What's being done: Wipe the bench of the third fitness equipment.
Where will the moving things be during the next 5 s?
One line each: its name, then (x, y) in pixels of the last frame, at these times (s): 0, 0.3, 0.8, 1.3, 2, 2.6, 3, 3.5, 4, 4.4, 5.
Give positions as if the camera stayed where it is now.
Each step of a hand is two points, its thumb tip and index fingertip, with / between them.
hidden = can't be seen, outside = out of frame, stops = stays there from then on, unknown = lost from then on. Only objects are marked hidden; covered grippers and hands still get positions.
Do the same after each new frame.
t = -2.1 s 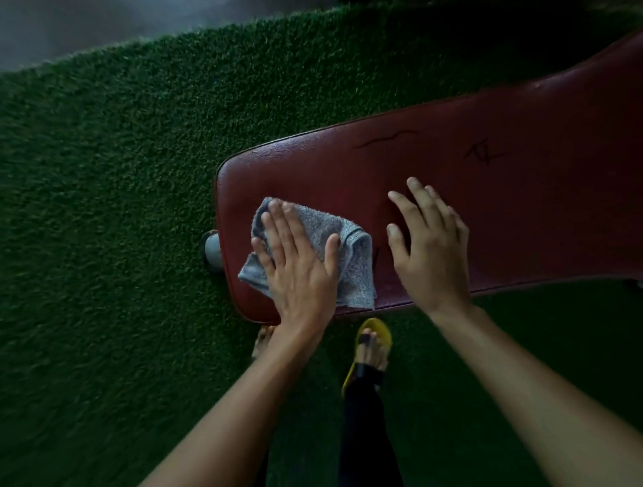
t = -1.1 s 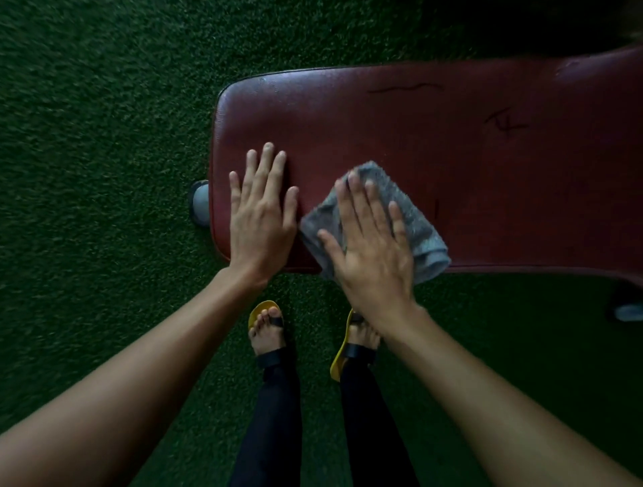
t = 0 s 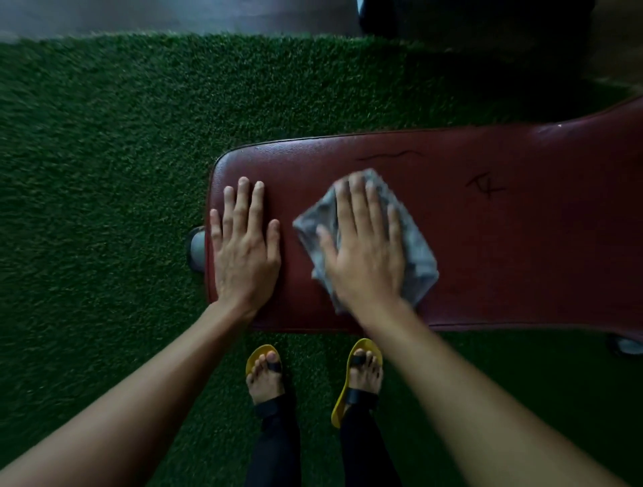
grey cleaning cloth: (367, 242) (369, 230) (396, 186) (418, 222) (372, 186) (351, 188) (388, 234) (424, 310) (505, 300) (488, 299) (524, 232)
left hand: (273, 222)/(253, 184) (275, 226)/(252, 189) (278, 223)/(253, 186) (317, 234)/(300, 191) (281, 227)/(267, 193) (262, 237)/(253, 200) (299, 244)/(292, 207) (348, 247)/(341, 209) (368, 248)/(361, 208) (386, 228)/(375, 187) (391, 213)/(380, 173)
right hand: (328, 227)/(352, 185) (330, 219)/(355, 180) (358, 167)/(382, 128) (383, 200)/(409, 159) (326, 169)/(346, 133) (317, 174)/(327, 137) (354, 214)/(370, 176) (392, 310)/(399, 268) (486, 287)/(512, 254) (466, 282)/(489, 250) (498, 206)/(518, 169)

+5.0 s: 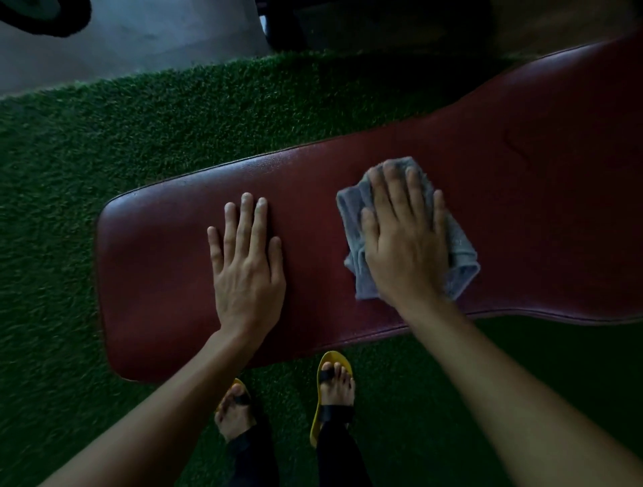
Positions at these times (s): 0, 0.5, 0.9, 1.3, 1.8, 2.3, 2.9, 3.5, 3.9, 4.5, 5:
grey cleaning cloth: (405, 231) (387, 266) (383, 283) (383, 259) (374, 218) (383, 258) (437, 228) (475, 283) (551, 258) (540, 258) (525, 166)
left hand: (271, 238)/(255, 199) (271, 242)/(255, 204) (270, 242)/(255, 205) (269, 242)/(254, 204) (271, 242)/(256, 204) (270, 241)/(255, 204) (336, 224)/(328, 183) (393, 195)/(384, 156) (405, 194)/(382, 156) (413, 188)/(395, 150) (413, 187)/(394, 150)
right hand: (374, 210)/(387, 171) (354, 251)/(358, 209) (349, 275)/(352, 233) (350, 242)/(356, 202) (341, 206)/(356, 165) (350, 241)/(358, 199) (402, 205)/(409, 166) (440, 271)/(450, 230) (513, 242)/(514, 199) (507, 243)/(519, 204) (499, 145)/(510, 108)

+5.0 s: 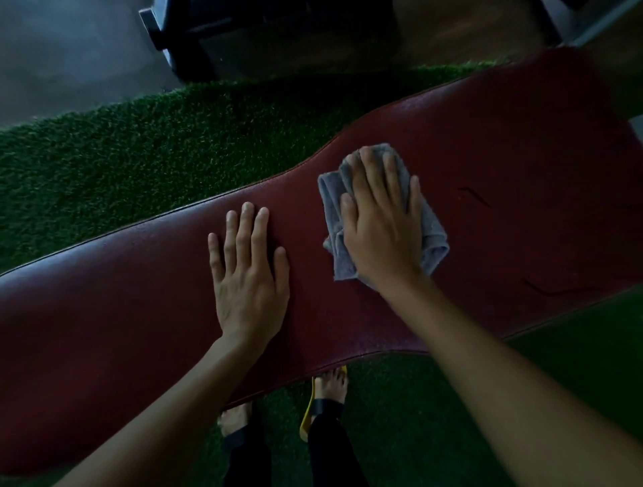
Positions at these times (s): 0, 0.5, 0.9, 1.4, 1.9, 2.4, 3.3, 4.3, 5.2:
grey cleaning cloth: (381, 216) (398, 288) (345, 228) (378, 174) (395, 301) (493, 267) (453, 272) (443, 240) (512, 287)
left hand: (276, 248)/(257, 211) (277, 249)/(258, 213) (267, 250)/(247, 214) (269, 247)/(248, 211) (274, 246)/(245, 211) (376, 214)/(357, 171) (382, 201)/(379, 156) (382, 200)/(376, 158) (434, 228)/(455, 202)
right hand: (353, 199)/(362, 161) (364, 276)/(370, 234) (308, 216)/(306, 181) (344, 153)/(344, 120) (353, 294)/(346, 252) (463, 243)/(473, 209) (433, 241)/(449, 212) (417, 216)/(430, 180) (510, 256)/(544, 241)

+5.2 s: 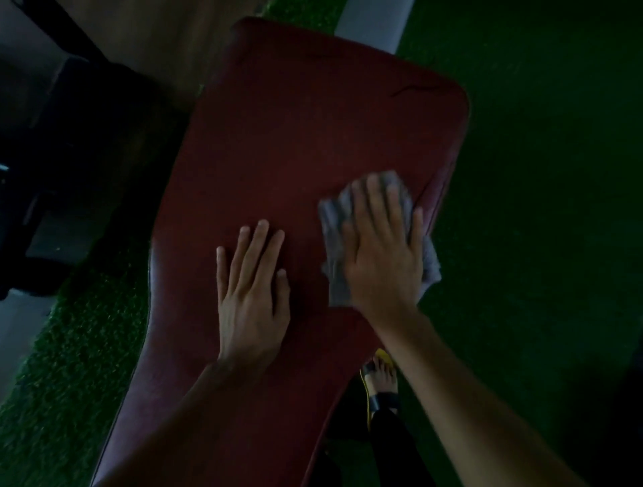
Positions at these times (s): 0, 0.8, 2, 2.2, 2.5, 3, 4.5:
grey cleaning cloth: (378, 241) (401, 223) (414, 194) (397, 275) (410, 188) (413, 159) (388, 109)
left hand: (278, 269)/(274, 232) (302, 234)/(297, 195) (310, 234)/(298, 197) (310, 233)/(296, 199) (332, 169)/(316, 129) (342, 151)/(325, 111) (276, 177)/(254, 141)
right hand: (353, 223)/(364, 185) (389, 206)/(411, 170) (404, 175)/(426, 140) (386, 265)/(405, 225) (395, 173)/(418, 132) (400, 140)/(414, 106) (357, 80)/(375, 42)

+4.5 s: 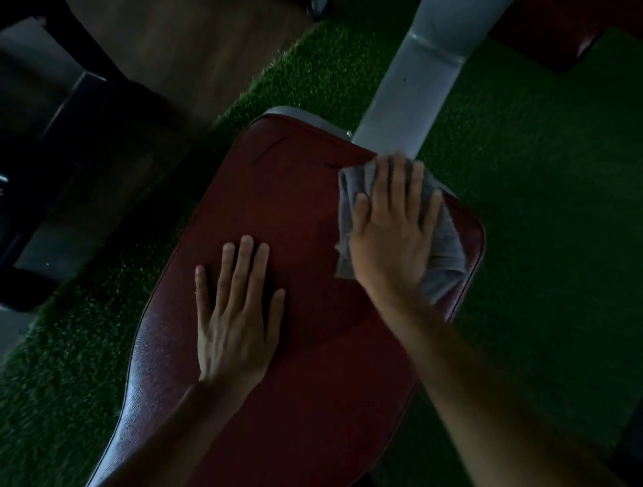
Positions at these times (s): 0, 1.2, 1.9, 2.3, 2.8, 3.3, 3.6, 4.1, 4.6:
grey cleaning cloth: (399, 229) (374, 274) (307, 250) (311, 235) (278, 201) (278, 290) (279, 303) (404, 254) (420, 229)
left hand: (274, 288)/(256, 245) (265, 289)/(238, 251) (252, 312)/(198, 274) (251, 311)/(198, 274) (254, 317)/(193, 280) (217, 376)/(173, 334) (216, 366)/(173, 328) (318, 272)/(273, 242) (347, 251)/(311, 225)
right hand: (371, 196)/(395, 160) (333, 261)/(339, 217) (267, 243)/(262, 199) (271, 232)/(263, 192) (239, 186)/(247, 142) (243, 295)/(222, 260) (237, 308)/(225, 266) (362, 252)/(354, 212) (380, 238)/(358, 203)

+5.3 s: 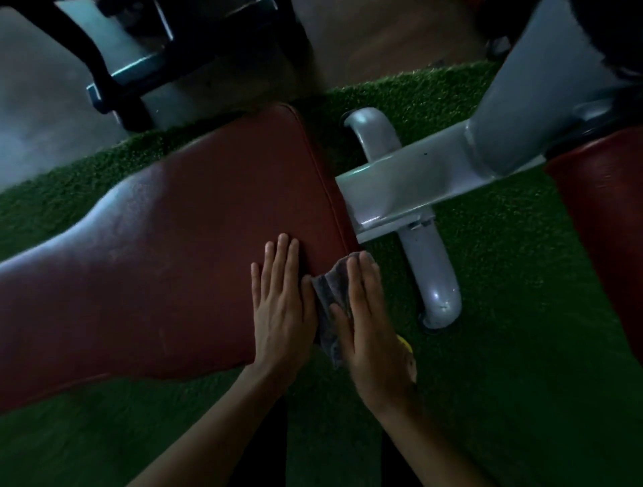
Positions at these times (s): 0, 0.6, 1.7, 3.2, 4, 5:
grey cleaning cloth: (344, 304) (354, 317) (311, 183) (327, 219) (322, 198) (341, 284)
left hand: (303, 277)/(288, 243) (308, 258)/(289, 225) (274, 187)/(253, 158) (270, 187)/(254, 159) (270, 187)/(254, 157) (289, 262)/(273, 231)
right hand: (330, 306)/(351, 260) (350, 301)/(362, 259) (302, 153)/(314, 128) (306, 200)/(319, 160) (302, 172)/(313, 137) (331, 262)/(349, 223)

